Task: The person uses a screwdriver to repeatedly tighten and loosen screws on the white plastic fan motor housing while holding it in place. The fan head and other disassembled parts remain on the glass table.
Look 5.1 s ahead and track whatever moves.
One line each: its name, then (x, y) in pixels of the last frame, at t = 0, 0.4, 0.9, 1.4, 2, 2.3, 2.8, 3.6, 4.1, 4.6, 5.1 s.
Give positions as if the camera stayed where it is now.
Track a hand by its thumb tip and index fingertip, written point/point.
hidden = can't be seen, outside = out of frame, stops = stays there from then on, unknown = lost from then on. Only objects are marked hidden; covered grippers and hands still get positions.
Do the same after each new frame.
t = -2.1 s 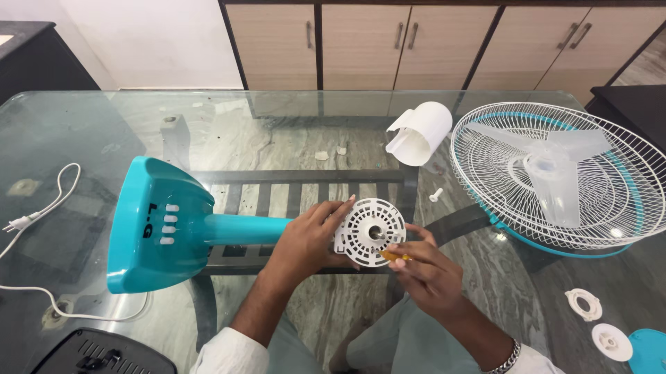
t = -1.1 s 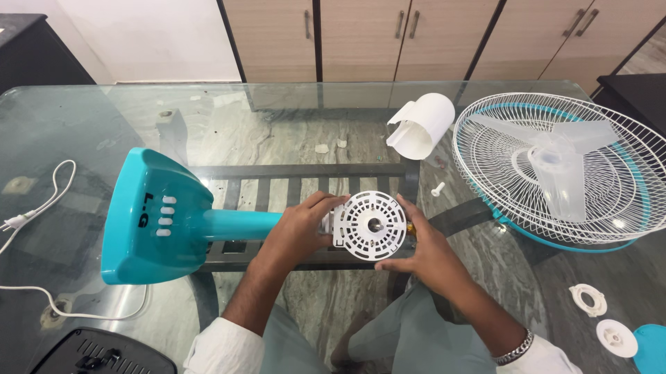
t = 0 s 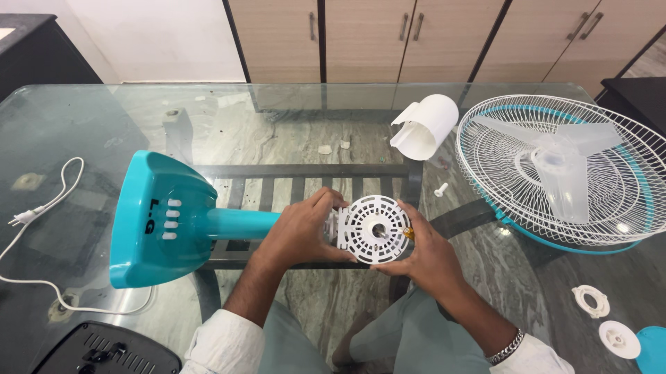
yellow-handled screwdriver: (408, 234) (408, 233) (423, 228) (442, 250) (406, 263) (404, 260) (392, 265) (472, 228) (410, 237) (409, 239) (419, 225)
left hand: (352, 258)/(342, 206) (346, 259)/(347, 208) (351, 249)/(342, 213) (350, 245)/(342, 212) (349, 243)/(341, 208) (346, 244)/(339, 208) (346, 245)/(340, 208) (339, 246)/(347, 204) (342, 247)/(343, 206) (339, 251)/(345, 207) (348, 259)/(349, 205)
right hand: (375, 271)/(402, 201) (374, 271)/(404, 203) (397, 235)/(415, 203) (466, 229)/(452, 224) (406, 265)/(417, 262) (398, 266)/(409, 251) (390, 295)/(400, 275) (451, 236)/(461, 212) (382, 275)/(399, 207) (383, 274)/(402, 205) (404, 251)/(405, 208)

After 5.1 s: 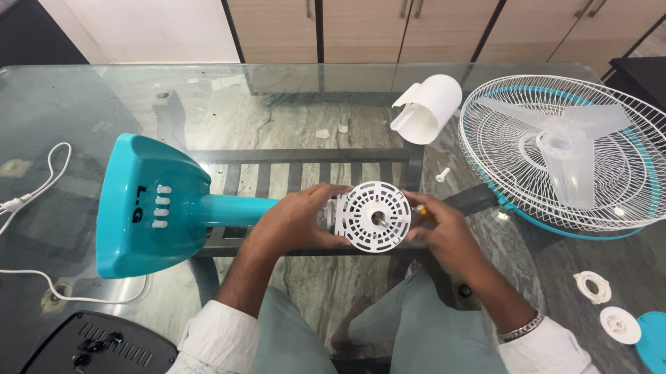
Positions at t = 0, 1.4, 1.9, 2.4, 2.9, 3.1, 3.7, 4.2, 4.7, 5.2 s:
teal fan body with white motor housing: (225, 211) (229, 206) (225, 207) (219, 211) (222, 210) (221, 210) (219, 208) (217, 187) (231, 200) (223, 204)
yellow-handled screwdriver: (419, 210) (426, 223) (436, 209) (415, 187) (434, 213) (431, 218) (413, 220) (412, 218) (407, 219) (407, 220)
left hand: (347, 244)/(349, 189) (347, 246)/(347, 195) (352, 250)/(343, 197) (347, 233)/(350, 204) (347, 235)/(337, 205) (310, 216)/(297, 223) (319, 213)/(303, 198) (327, 199)/(295, 190) (309, 205)/(292, 196) (313, 213)/(291, 198)
right hand: (404, 237)/(405, 193) (421, 233)/(423, 221) (422, 217)/(417, 210) (392, 201)/(390, 194) (414, 220)/(414, 212) (422, 226)/(424, 216) (391, 237)/(404, 194) (380, 245)/(410, 186) (371, 257)/(402, 181) (374, 256)/(401, 183)

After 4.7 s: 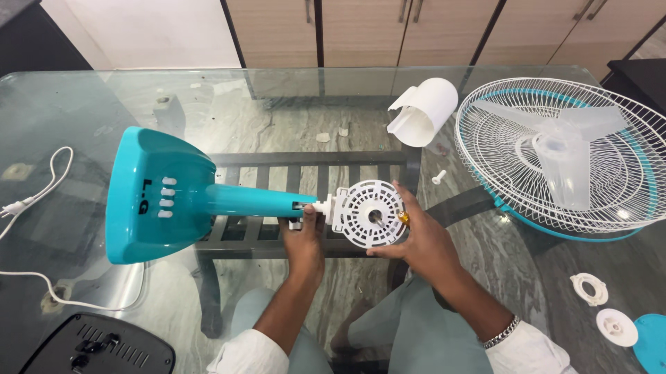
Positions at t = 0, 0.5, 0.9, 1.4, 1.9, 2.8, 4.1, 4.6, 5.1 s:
left hand: (308, 205)/(291, 198) (312, 213)/(290, 199) (328, 217)/(300, 200) (322, 212)/(303, 204) (320, 212)/(313, 202) (315, 209)/(319, 199) (327, 212)/(329, 192) (342, 214)/(339, 201) (337, 211)/(332, 194)

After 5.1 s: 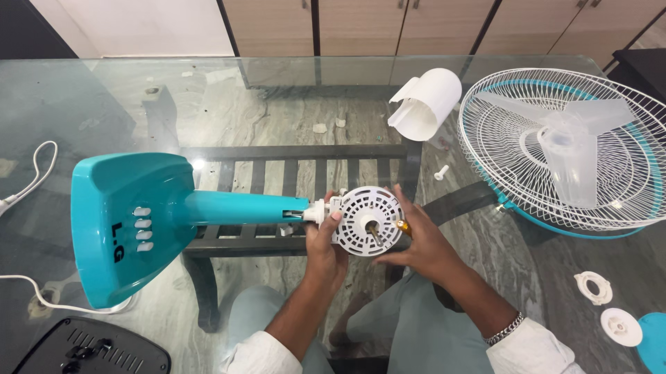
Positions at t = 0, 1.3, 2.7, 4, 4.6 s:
yellow-handled screwdriver: (403, 226) (412, 223) (431, 220) (415, 231) (412, 232)
left hand: (336, 214)/(331, 194) (347, 235)/(323, 200) (345, 229)/(330, 202) stops
right hand: (380, 259)/(398, 183) (386, 245)/(391, 199) (424, 226)/(429, 217) (396, 234)/(395, 219) (393, 234)/(391, 223)

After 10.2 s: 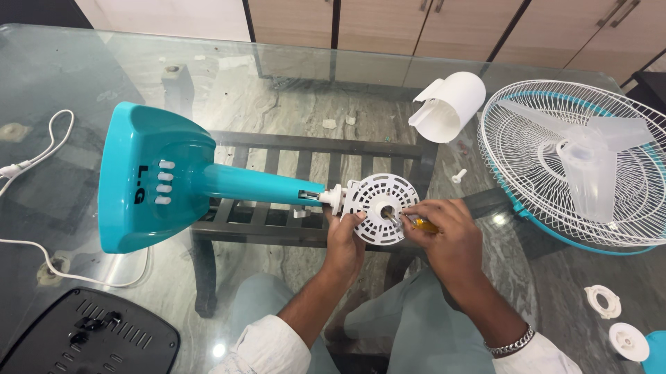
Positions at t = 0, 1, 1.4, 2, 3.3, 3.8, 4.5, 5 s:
yellow-handled screwdriver: (424, 224) (413, 226) (416, 224) (405, 226) (412, 218) (412, 219) (416, 219) (417, 224)

